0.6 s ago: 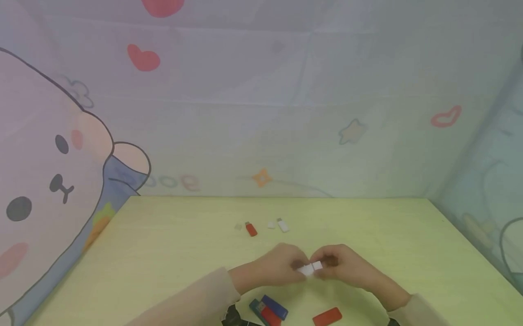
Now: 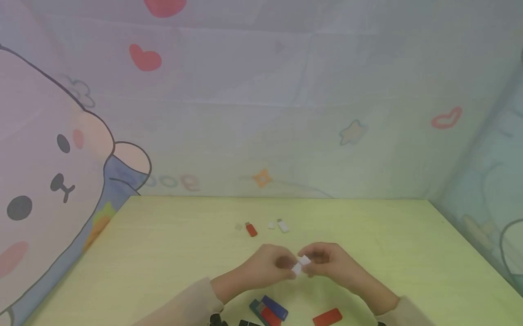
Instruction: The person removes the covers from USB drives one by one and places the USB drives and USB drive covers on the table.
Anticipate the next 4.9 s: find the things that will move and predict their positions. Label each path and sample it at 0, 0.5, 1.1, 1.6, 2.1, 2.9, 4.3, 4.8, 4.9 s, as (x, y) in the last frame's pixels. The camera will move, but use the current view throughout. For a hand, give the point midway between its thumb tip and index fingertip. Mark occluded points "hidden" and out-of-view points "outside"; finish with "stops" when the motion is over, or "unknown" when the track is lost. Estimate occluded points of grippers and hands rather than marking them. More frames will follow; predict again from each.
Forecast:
white USB cover: (305, 261) (299, 258) (296, 255) (293, 257) (291, 257) (290, 263) stops
left hand: (293, 265) (290, 265) (289, 261) (286, 255) (290, 253) (291, 259) stops
right hand: (296, 257) (290, 257) (287, 255) (286, 255) (286, 255) (285, 261) stops

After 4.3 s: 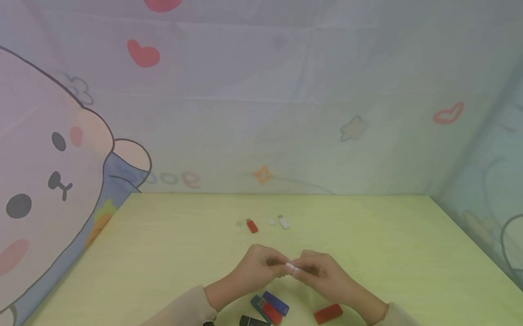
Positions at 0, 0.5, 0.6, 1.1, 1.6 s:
white USB drive: (297, 270) (297, 270) (297, 270) (297, 268) (303, 253)
white USB cover: (290, 266) (291, 266) (291, 266) (288, 263) (291, 243)
left hand: (290, 262) (291, 263) (291, 263) (288, 258) (289, 239)
right hand: (285, 265) (286, 265) (286, 265) (286, 261) (293, 247)

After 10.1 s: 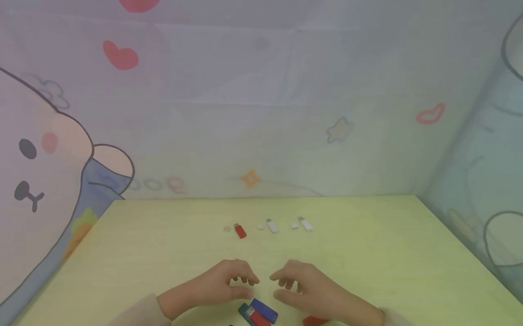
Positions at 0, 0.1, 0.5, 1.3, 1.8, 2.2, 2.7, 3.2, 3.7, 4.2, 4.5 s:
red USB drive: (260, 320) (260, 320) (260, 320) (257, 317) (258, 318) (260, 317) (264, 308) (269, 302) (278, 297) (286, 295) (288, 294)
clear USB cover: (250, 311) (250, 311) (250, 311) (248, 308) (248, 309) (249, 310) (253, 302) (259, 298) (267, 296) (274, 295) (277, 295)
left hand: (255, 281) (255, 287) (255, 297) (255, 306) (253, 307) (253, 305) (255, 296) (262, 294) (268, 295) (276, 293) (277, 293)
right hand: (270, 280) (265, 286) (258, 297) (256, 313) (256, 314) (257, 314) (261, 304) (261, 295) (268, 291) (273, 291) (276, 290)

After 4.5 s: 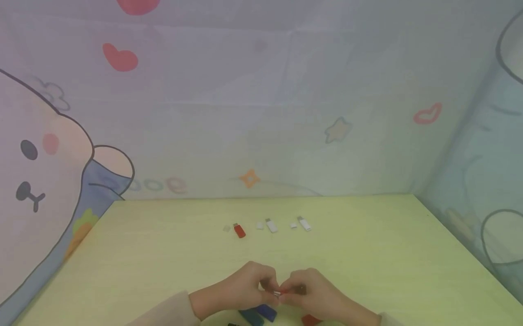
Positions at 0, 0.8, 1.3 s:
red USB drive: (286, 292) (294, 281) (304, 257)
clear USB cover: (275, 293) (283, 282) (293, 258)
left hand: (275, 291) (281, 279) (291, 256)
right hand: (275, 289) (282, 278) (291, 256)

